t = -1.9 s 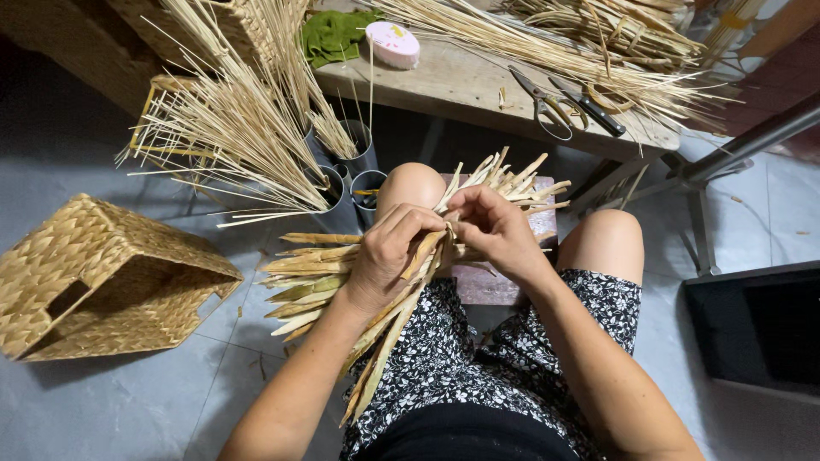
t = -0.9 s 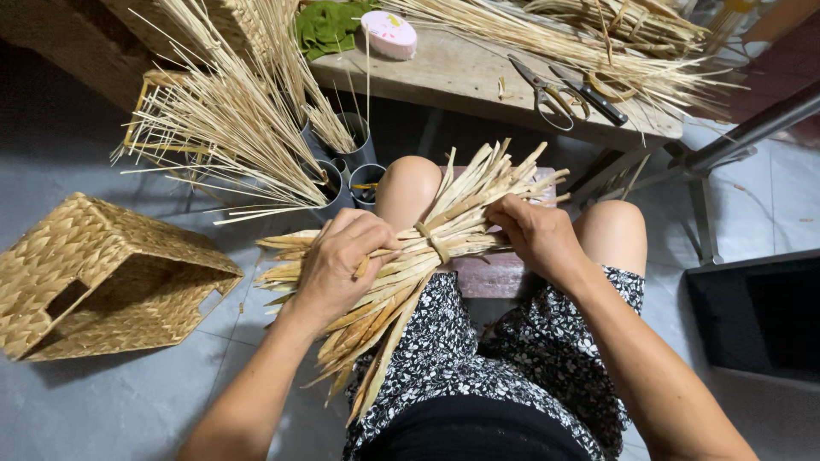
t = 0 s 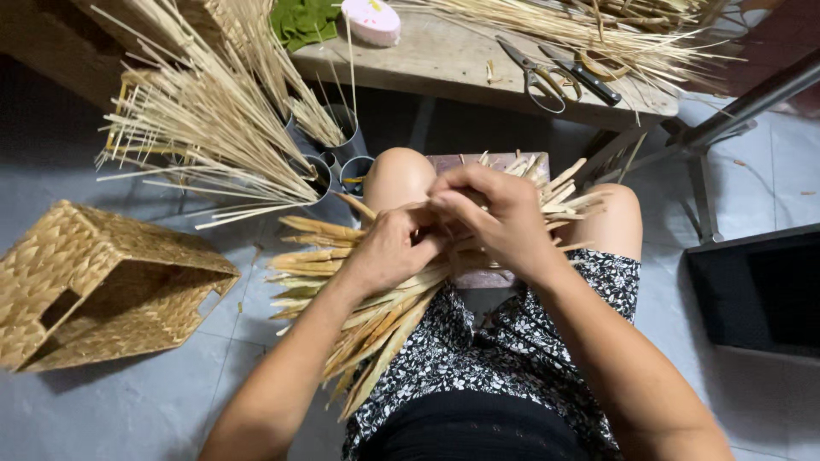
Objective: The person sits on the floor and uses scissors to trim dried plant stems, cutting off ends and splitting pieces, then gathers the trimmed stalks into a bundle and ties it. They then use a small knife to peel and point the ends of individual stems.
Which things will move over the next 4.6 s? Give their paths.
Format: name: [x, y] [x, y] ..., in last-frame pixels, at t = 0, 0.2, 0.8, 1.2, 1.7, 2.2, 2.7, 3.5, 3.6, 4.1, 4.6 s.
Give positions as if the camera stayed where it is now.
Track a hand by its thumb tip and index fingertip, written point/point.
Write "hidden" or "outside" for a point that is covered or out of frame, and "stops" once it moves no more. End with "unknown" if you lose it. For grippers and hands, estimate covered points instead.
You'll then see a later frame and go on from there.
tied bundle of flat dried stalks: [436, 256] [432, 257] [419, 244] [414, 250] [418, 248] [417, 252] [401, 155] [425, 70] [445, 20] outside outside
left hand: [442, 236]/[447, 224] [441, 223]/[445, 232] [424, 232]/[419, 224] [415, 217]/[419, 210] [422, 224]/[422, 211] [428, 284]/[400, 221] [415, 186]/[381, 149] [461, 102]/[463, 92] [483, 33]/[484, 26] [576, 16]/outside [479, 188]/[493, 183]
right hand: [442, 196]/[441, 190] [429, 189]/[433, 172] [436, 215]/[429, 204] [429, 216]/[420, 207] [431, 214]/[429, 208] [461, 197]/[461, 186] [522, 214]/[505, 176] [565, 156]/[552, 150] [547, 166]/[538, 161] [539, 176]/[531, 172] [498, 175]/[492, 174]

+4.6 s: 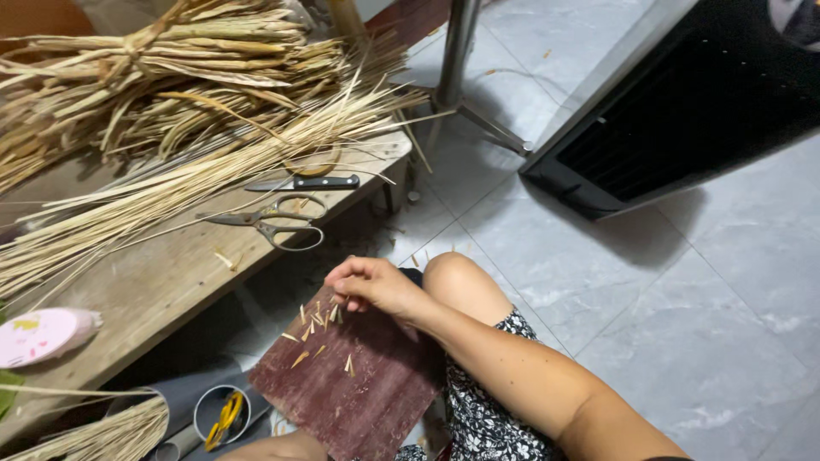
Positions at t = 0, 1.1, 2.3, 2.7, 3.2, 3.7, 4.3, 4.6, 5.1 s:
left hand: [323, 394]/[331, 375] [334, 341]/[333, 327] unknown
right hand: [337, 284]/[331, 283] [323, 290]/[319, 292] [291, 284]/[287, 286] [358, 242]/[349, 240] [348, 215]/[342, 212] [427, 179]/[420, 173] [468, 172]/[475, 172] [433, 161]/[446, 164] [364, 159]/[366, 154]

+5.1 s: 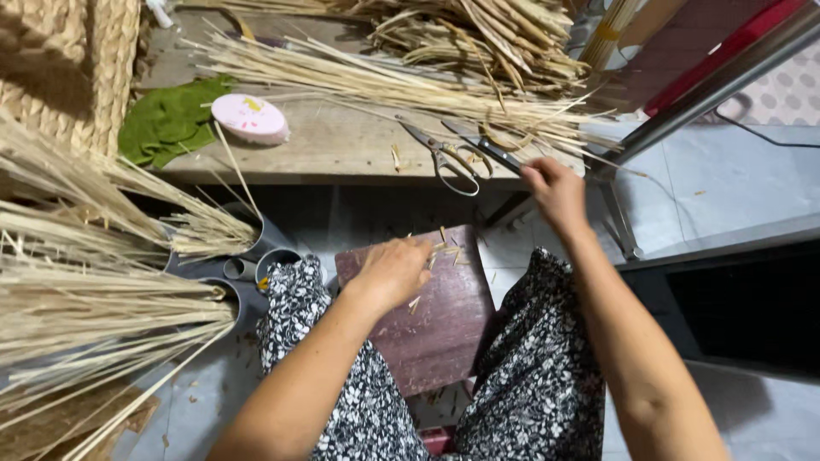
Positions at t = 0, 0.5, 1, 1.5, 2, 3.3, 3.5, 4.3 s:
metal scissors: [439, 152] [437, 151] [436, 162] [456, 172] [484, 146] [532, 137] [476, 159] [453, 141]
bunch of thin pale sticks: [391, 87] [391, 87] [391, 87] [384, 99] [387, 119] [359, 94] [364, 102] [353, 118]
left hand: [428, 274]/[422, 255] [429, 245]/[424, 225] [390, 153]/[388, 120] [384, 125]/[413, 78] [404, 129]/[421, 113] [377, 86]/[381, 90] [377, 96]/[378, 100] [356, 76]/[349, 86]
right hand: [521, 165]/[523, 163] [445, 177]/[447, 161] [448, 187]/[453, 161] [465, 203]/[469, 176] [485, 172]/[491, 150] [525, 151]/[538, 122] [478, 179]/[488, 151] [383, 231]/[390, 175]

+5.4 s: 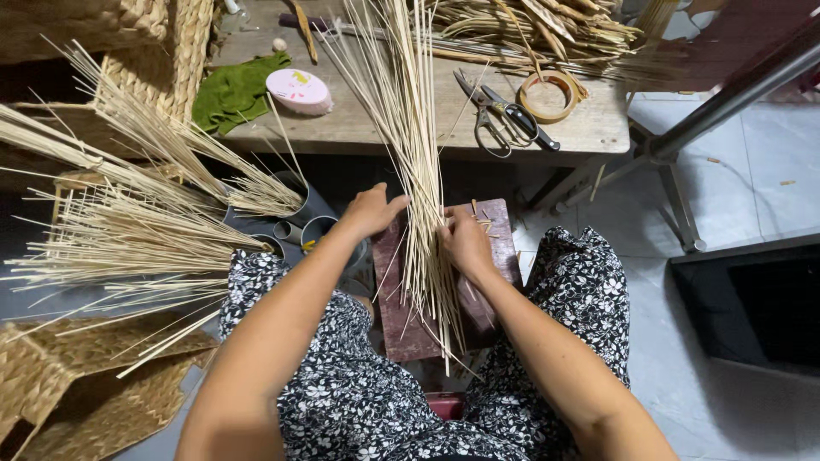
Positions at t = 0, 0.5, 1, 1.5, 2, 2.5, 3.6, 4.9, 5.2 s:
small black-handled knife: [523, 122] [523, 122] [523, 122] [523, 122] [523, 122] [523, 122] [523, 122] [578, 140] [628, 185]
bunch of thin pale sticks: [416, 173] [422, 169] [424, 178] [424, 178] [421, 180] [420, 176] [432, 184] stops
single long pale stick: hidden hidden hidden hidden [465, 180] [471, 164] [439, 174] [270, 273] [353, 333]
left hand: [415, 194]/[385, 180] [444, 198]/[433, 186] [440, 207]/[438, 202] [441, 214]/[441, 206] [439, 201]/[418, 185] [428, 199]/[429, 204] [431, 158]/[424, 139] [221, 350]/[236, 319] [320, 363]/[337, 357]
right hand: [436, 223]/[444, 206] [437, 199]/[444, 197] [454, 202]/[451, 207] [442, 211]/[451, 209] [467, 198]/[470, 204] [473, 182]/[470, 181] [448, 206]/[447, 206] [607, 132]/[595, 141] [614, 243]/[610, 213]

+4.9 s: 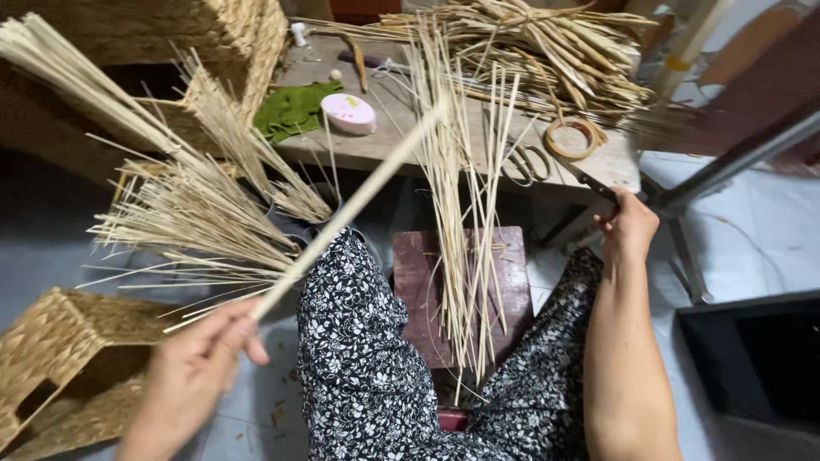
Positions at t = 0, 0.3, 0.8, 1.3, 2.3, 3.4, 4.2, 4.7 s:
small black-handled knife: [592, 183] [638, 220] [574, 301] [450, 339] [474, 441] [481, 453] [479, 455] [478, 459]
single long pale stick: [301, 266] [367, 337] [394, 397] [366, 410] [340, 402] [316, 407] [315, 412] [313, 414]
left hand: [247, 330]/[264, 304] [332, 361]/[348, 358] [376, 405]/[387, 405] [419, 386]/[420, 347] [420, 408]/[430, 390] [423, 419]/[433, 399] [421, 422]/[432, 405] [420, 421]/[431, 408]
right hand: [620, 179]/[608, 187] [622, 276]/[620, 248] [568, 340]/[544, 316] [446, 367]/[436, 362] [500, 433]/[451, 386] [503, 435]/[449, 395] [499, 440]/[446, 403] [497, 441]/[450, 409]

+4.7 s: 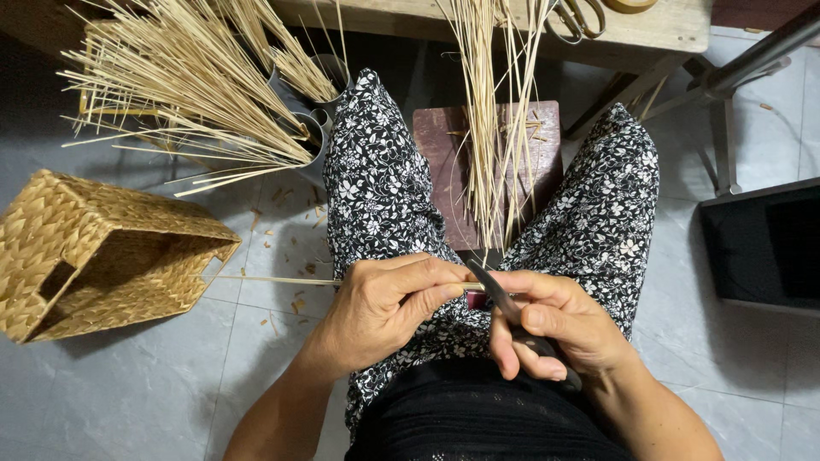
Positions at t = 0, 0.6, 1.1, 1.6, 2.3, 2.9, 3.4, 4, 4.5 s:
small black-handled knife: [516, 320] [507, 335] [495, 342] [495, 337] [527, 303] [554, 273] hidden hidden hidden
single long pale stick: [346, 283] [344, 299] [324, 304] [320, 304] [347, 304] [422, 278] [542, 253] [580, 208] [538, 160]
left hand: [459, 286]/[470, 274] [458, 309]/[466, 303] [446, 318]/[449, 313] [449, 315]/[454, 311] [443, 293]/[445, 305] [431, 282]/[437, 293] [472, 275]/[477, 251] [499, 266]/[512, 279] [467, 269]/[470, 289]
right hand: [534, 305]/[482, 281] [522, 325]/[481, 308] [504, 328]/[473, 313] [502, 318]/[478, 309] [530, 291]/[504, 278] [575, 264]/[552, 253] [589, 256]/[569, 253] [597, 245]/[590, 218] [498, 237]/[528, 178]

